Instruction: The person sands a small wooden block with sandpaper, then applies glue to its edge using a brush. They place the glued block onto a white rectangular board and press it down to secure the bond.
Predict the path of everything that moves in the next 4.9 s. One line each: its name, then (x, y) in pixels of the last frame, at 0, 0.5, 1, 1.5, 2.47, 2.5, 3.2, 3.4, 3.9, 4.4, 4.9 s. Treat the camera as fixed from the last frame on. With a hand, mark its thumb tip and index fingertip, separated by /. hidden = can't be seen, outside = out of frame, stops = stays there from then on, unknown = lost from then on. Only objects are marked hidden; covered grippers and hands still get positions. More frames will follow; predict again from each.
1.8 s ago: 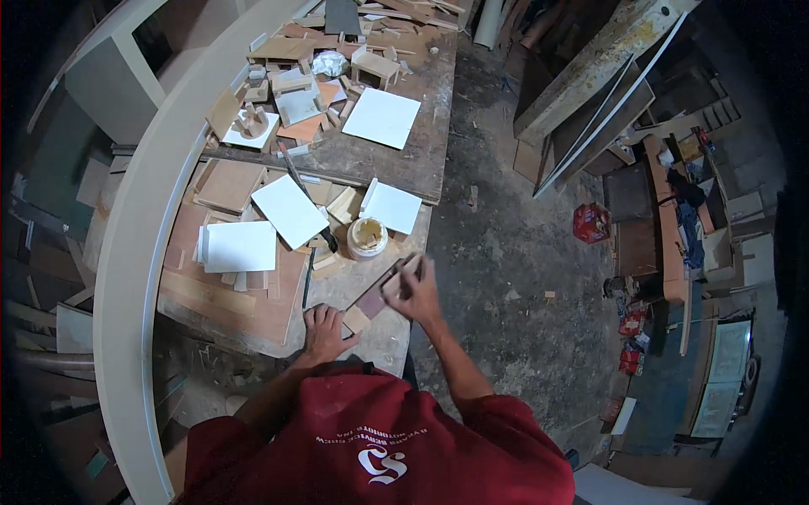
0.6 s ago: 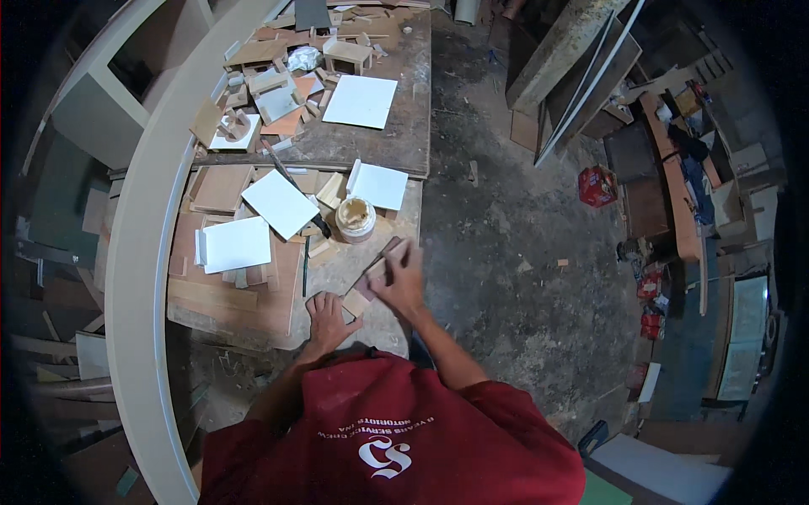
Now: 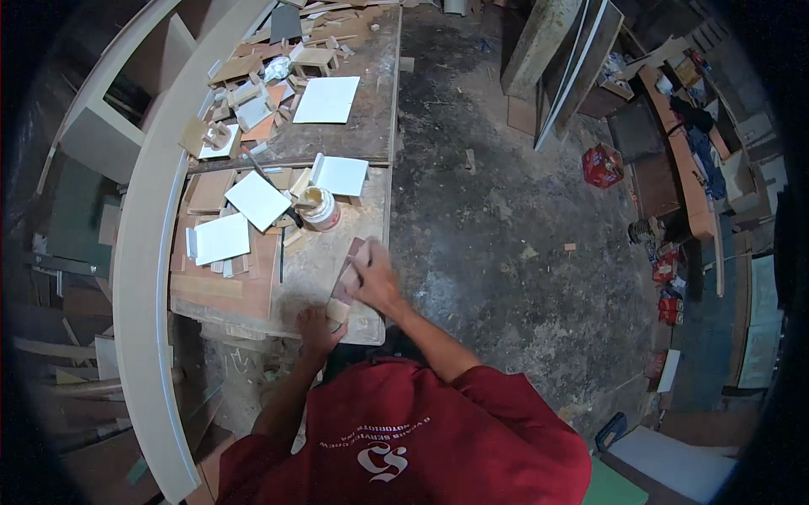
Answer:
small flat wooden block: (359, 263) (359, 262) (357, 283) (361, 281) (328, 274) (328, 275) (327, 265) (334, 258) (334, 253) (339, 258) (352, 260)
maroon sandpaper block: (346, 280) (347, 284) (353, 282) (357, 278) hidden hidden (293, 263) stops
left hand: (343, 324)/(321, 310) (347, 325)/(324, 313) (355, 327)/(330, 311) (356, 323)/(332, 307) (311, 259)/(325, 244) (310, 261)/(323, 247) (306, 301)/(325, 261) (309, 310)/(327, 269) (312, 337)/(320, 276) (320, 326)/(317, 279) (308, 297)/(325, 280)
right hand: (348, 295)/(346, 266) (356, 288)/(356, 258) (358, 303)/(359, 275) (359, 304)/(363, 278) (335, 342)/(332, 276) (332, 344)/(329, 278) (317, 345)/(323, 276) (318, 341)/(328, 271) (318, 339)/(338, 261) (319, 340)/(349, 255) (336, 303)/(399, 218)

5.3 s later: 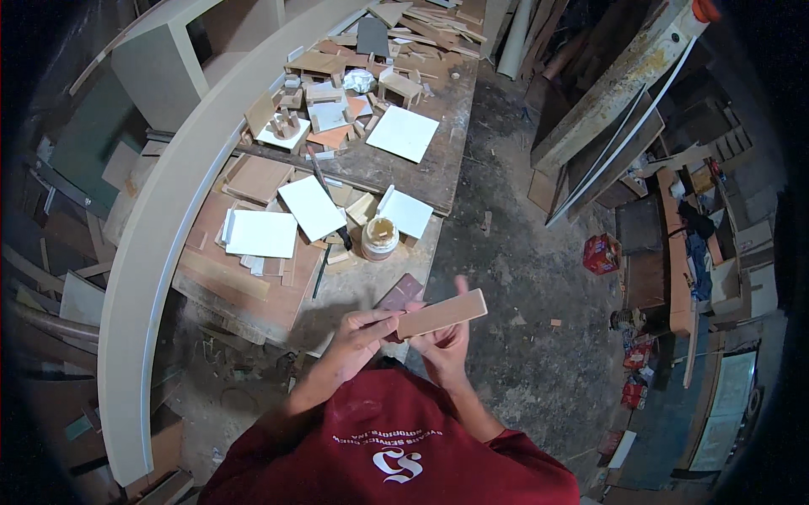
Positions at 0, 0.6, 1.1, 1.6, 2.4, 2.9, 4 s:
small flat wooden block: (441, 314) (411, 298) (405, 302) (400, 311) (424, 299) (432, 309) (384, 324)
maroon sandpaper block: (399, 297) (385, 310) (384, 311) (388, 309) (388, 310) (402, 295) (402, 295)
left hand: (391, 324)/(402, 314) (374, 346)/(363, 311) (375, 346)/(363, 314) (375, 345)/(365, 313) (376, 344)/(365, 309) (396, 322)/(401, 305) (370, 337)/(380, 332)
right hand: (407, 340)/(443, 288) (392, 312)/(400, 302) (392, 310)/(399, 298) (397, 313)/(402, 302) (404, 308)/(406, 296) (429, 317)/(420, 301) (378, 342)/(375, 324)

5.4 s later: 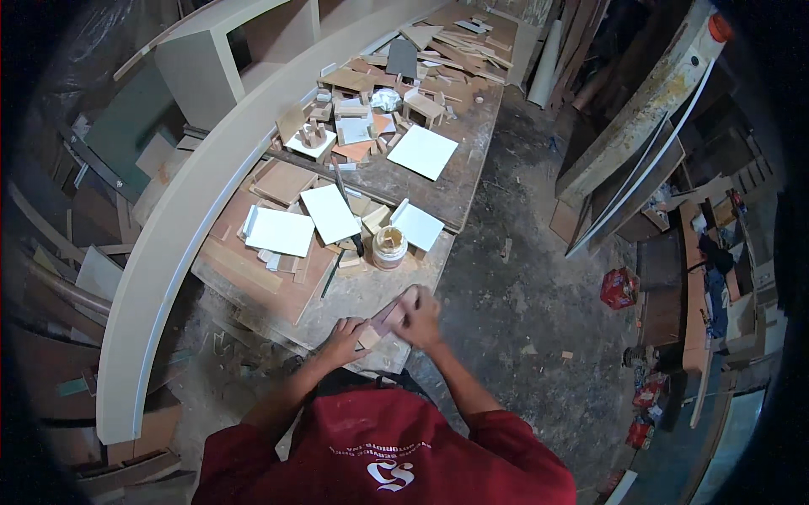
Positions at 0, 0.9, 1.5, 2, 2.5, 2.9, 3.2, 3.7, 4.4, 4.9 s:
small flat wooden block: (408, 300) (405, 310) (432, 310) (386, 298) (394, 304) (391, 303) stops
maroon sandpaper block: (386, 321) (407, 301) stops
white rectangular board: (330, 213) (327, 219) (360, 303) (383, 334) stops
left hand: (368, 353)/(367, 321) (330, 237)/(328, 244) (337, 322)/(336, 316) (364, 330)/(355, 312) (371, 300)/(369, 295) (366, 301)/(365, 298) (363, 303)/(364, 298) stops
right hand: (389, 325)/(398, 303) (388, 339)/(393, 312) (424, 321)/(425, 309) (399, 309)/(397, 299) (416, 320)/(420, 304) (411, 315)/(414, 309) (411, 312)/(413, 307) stops

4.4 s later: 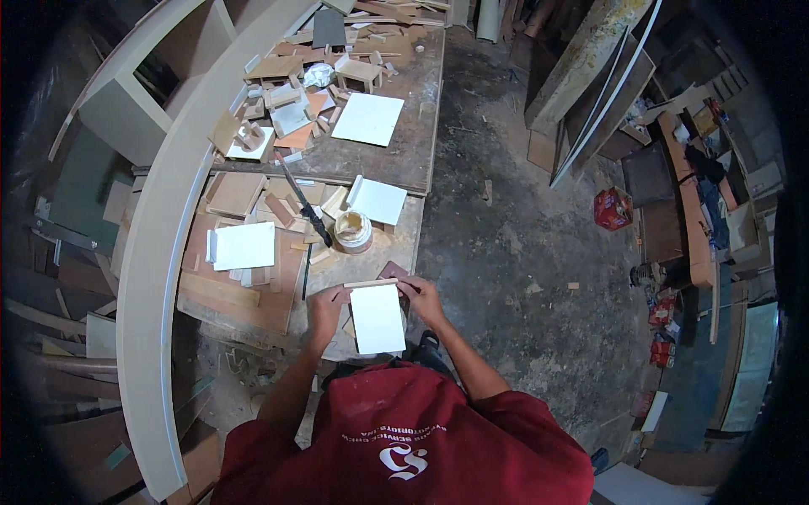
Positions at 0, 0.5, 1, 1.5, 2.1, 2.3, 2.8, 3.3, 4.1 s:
small flat wooden block: (372, 283) (371, 283) (372, 282) (396, 275) (427, 280) (382, 289) (353, 273) (336, 284) (313, 225)
maroon sandpaper block: (392, 271) (392, 271) (392, 271) (364, 315) (313, 285) (296, 272) stops
white rectangular board: (377, 319) (377, 319) (378, 319) (394, 314) (408, 321) (371, 330) (352, 320) stops
left hand: (346, 292)/(347, 289) (344, 294)/(346, 289) (343, 294)/(347, 289) (359, 300)/(350, 281) (323, 318)/(305, 295) (318, 299)/(293, 270) (335, 284)/(332, 276) (340, 279)/(337, 274) (321, 227)/(301, 220)
right hand: (400, 285)/(398, 280) (400, 284)/(399, 278) (400, 284)/(400, 277) (420, 280)/(422, 274) (443, 292)/(443, 290) (401, 295)/(403, 293) (366, 275)/(374, 263) (360, 231)/(361, 209) (366, 219)/(366, 217)

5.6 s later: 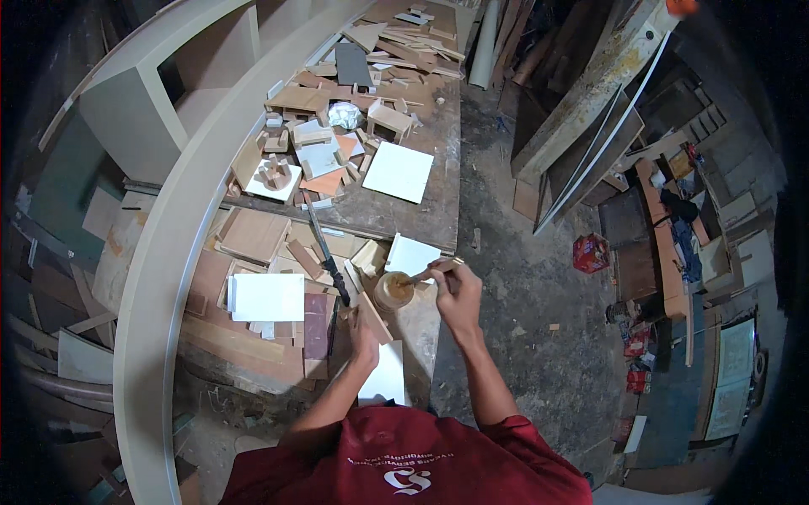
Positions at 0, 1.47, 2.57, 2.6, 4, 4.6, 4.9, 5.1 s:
small flat wooden block: (374, 318) (352, 284) (349, 286) (349, 286) (323, 294) (327, 293) (322, 295) (315, 295)
wooden glue applicator stick: (427, 274) (425, 355) (425, 368) (425, 368) (420, 365) (418, 379) stops
left hand: (360, 304)/(364, 302) (335, 301)/(322, 285) (339, 306)/(324, 288) (339, 307)/(324, 288) (323, 303)/(308, 287) (314, 302)/(299, 290) (317, 304)/(301, 292) (310, 304)/(292, 290)
right hand: (434, 271)/(434, 268) (464, 399)/(468, 385) (454, 414)/(464, 397) (454, 416)/(466, 398) (432, 411)/(447, 408) (435, 429)/(445, 428) (426, 424)/(437, 424) (426, 426)/(437, 425)

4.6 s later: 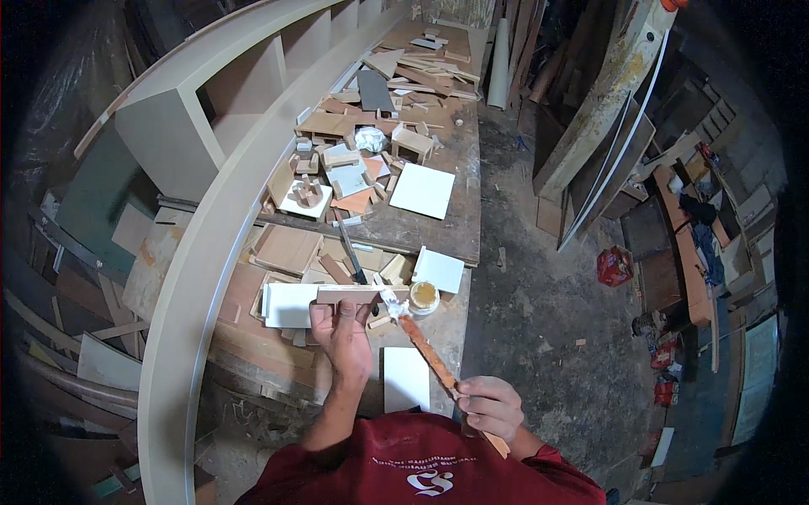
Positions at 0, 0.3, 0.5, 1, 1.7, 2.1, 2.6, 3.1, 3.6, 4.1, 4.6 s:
small flat wooden block: (358, 294) (353, 295) (347, 296) (345, 294) (346, 291) (344, 292) (346, 292) (377, 299) (433, 316) (434, 331) (417, 319)
wooden glue applicator stick: (441, 370) (435, 367) (437, 371) (449, 364) (441, 374) (442, 372) (450, 371) (513, 362) (490, 332) (478, 323) (518, 318)
left hand: (346, 301)/(332, 291) (349, 302)/(334, 292) (342, 303)/(326, 291) (335, 301)/(321, 291) (332, 301)/(311, 290) (330, 301)/(311, 290) (332, 297)/(317, 285) (357, 301)/(349, 282) (421, 300)/(435, 301) (426, 312)/(440, 302) (404, 305)/(424, 293)
right hand: (456, 419)/(466, 417) (448, 414)/(458, 412) (448, 416)/(459, 414) (456, 415)/(469, 413) (451, 419)/(461, 419) (449, 417)/(458, 417) (457, 420)/(468, 420) (542, 399)/(545, 389) (536, 341)/(533, 332) (524, 326)/(518, 319) (558, 332)/(556, 323)

